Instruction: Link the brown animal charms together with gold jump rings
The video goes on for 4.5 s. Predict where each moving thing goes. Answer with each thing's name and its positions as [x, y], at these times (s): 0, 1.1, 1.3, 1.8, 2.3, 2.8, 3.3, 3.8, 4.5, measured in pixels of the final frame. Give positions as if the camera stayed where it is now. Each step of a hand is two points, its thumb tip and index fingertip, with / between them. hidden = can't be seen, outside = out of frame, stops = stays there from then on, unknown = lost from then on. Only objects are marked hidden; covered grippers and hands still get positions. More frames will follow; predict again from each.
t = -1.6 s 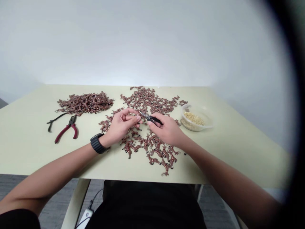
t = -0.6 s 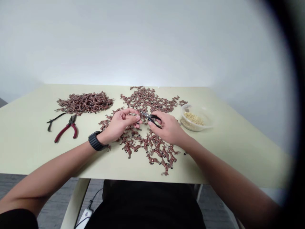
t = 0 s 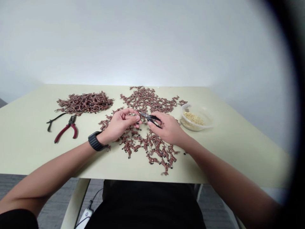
black-handled pliers: [152, 118] [151, 118] [151, 118] [152, 119] [152, 119] [152, 119] [146, 120] [150, 123] [151, 118]
brown animal charm: [137, 122] [137, 121] [137, 121] [138, 121] [138, 120] [138, 120] [136, 117] [136, 114] [137, 121]
right hand: [149, 123]/[151, 124] [150, 123]/[150, 120] [150, 123]/[150, 120] [151, 124]/[151, 121] [152, 124]/[152, 121] [152, 125]/[152, 122] [144, 122]/[145, 127] [149, 118]/[147, 127] [150, 124]/[149, 120]

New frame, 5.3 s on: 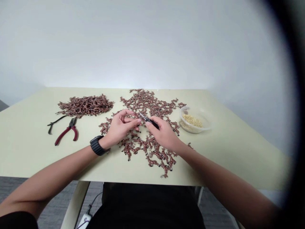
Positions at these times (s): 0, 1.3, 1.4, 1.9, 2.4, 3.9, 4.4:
black-handled pliers: [150, 121] [156, 124] stops
left hand: [140, 121]/[135, 116] [120, 109]/[123, 107] [121, 111]/[125, 109] [134, 116]/[138, 114] [155, 114]/[154, 113] [151, 126]/[150, 126] [150, 128]/[149, 128]
right hand: [147, 123]/[148, 127] [151, 125]/[155, 118] [150, 125]/[154, 116] [186, 111]/[186, 113] [186, 117]/[185, 119] [152, 123]/[152, 127] [152, 123]/[151, 126]

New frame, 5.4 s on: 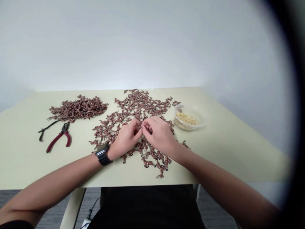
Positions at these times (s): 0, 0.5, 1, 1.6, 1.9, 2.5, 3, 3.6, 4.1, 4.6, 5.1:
brown animal charm: [140, 126] [139, 126] [140, 126] [140, 126] [140, 125] [136, 121] [134, 121] [135, 121] [135, 122] [144, 127] [144, 126]
left hand: [143, 129]/[140, 130] [142, 129]/[141, 129] [143, 129]/[141, 131] [143, 130]/[142, 132] [143, 130]/[142, 130] [141, 122]/[138, 125] [139, 121]/[137, 123] [139, 121]/[137, 123] [139, 121]/[138, 123] [147, 129]/[150, 132] [147, 129]/[150, 135]
right hand: [145, 126]/[144, 129] [145, 125]/[144, 127] [143, 126]/[143, 128] [144, 126]/[144, 128] [144, 126]/[144, 130] [150, 118]/[151, 121] [181, 118]/[181, 120] [182, 115]/[180, 115] [183, 113]/[179, 109] [157, 118]/[158, 117] [148, 120]/[152, 119]

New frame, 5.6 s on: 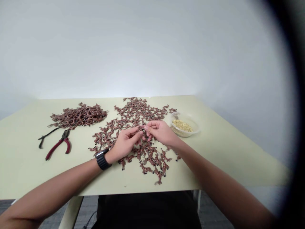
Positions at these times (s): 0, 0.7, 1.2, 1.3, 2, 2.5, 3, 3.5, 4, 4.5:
left hand: [144, 133]/[145, 138] [145, 135]/[145, 138] [144, 136]/[145, 138] [143, 135]/[144, 138] [140, 136]/[139, 139] [139, 136]/[139, 138] [142, 136]/[140, 139] [144, 136]/[144, 142] [141, 136]/[138, 140] [142, 135]/[140, 139]

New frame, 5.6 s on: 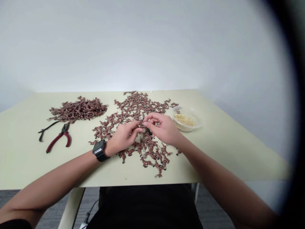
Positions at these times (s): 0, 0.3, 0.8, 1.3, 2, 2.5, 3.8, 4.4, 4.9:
brown animal charm: [141, 125] [141, 126] [141, 125] [142, 126] [141, 126] [141, 125] [134, 119] [135, 118] [137, 120]
left hand: [141, 129]/[139, 132] [142, 130]/[139, 133] [142, 129]/[138, 132] [142, 132]/[140, 133] [143, 130]/[139, 133] [143, 131]/[139, 130] [135, 118]/[132, 122] [136, 120]/[133, 123] [139, 123]/[136, 122]
right hand: [145, 124]/[145, 125] [146, 125]/[145, 128] [146, 124]/[145, 125] [146, 127]/[147, 130] [146, 127]/[146, 129] [145, 125]/[146, 128] [130, 175]/[130, 174] [130, 187]/[136, 187] [130, 161]/[129, 164]

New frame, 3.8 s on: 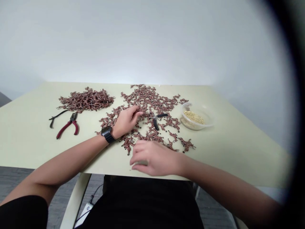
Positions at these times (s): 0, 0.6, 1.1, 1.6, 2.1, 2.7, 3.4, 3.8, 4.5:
brown animal charm: [141, 112] [141, 111] [144, 113] [147, 115] [148, 117] stops
small gold jump ring: [131, 170] hidden hidden [150, 115] [150, 117] [149, 119] hidden hidden hidden
left hand: [142, 112]/[138, 115] [143, 113]/[139, 116] [146, 117]/[143, 115] [147, 117]/[148, 115] [146, 120]/[149, 118] [146, 121]/[148, 119] [150, 119]/[148, 129] [151, 121]/[148, 130] [150, 122]/[149, 127]
right hand: [135, 166]/[135, 166] [134, 178]/[140, 178] [135, 153]/[134, 156] [153, 116]/[152, 118] [151, 118]/[150, 121] [150, 120]/[150, 122] [153, 118]/[151, 120] [153, 120]/[151, 122] [152, 120]/[151, 124]

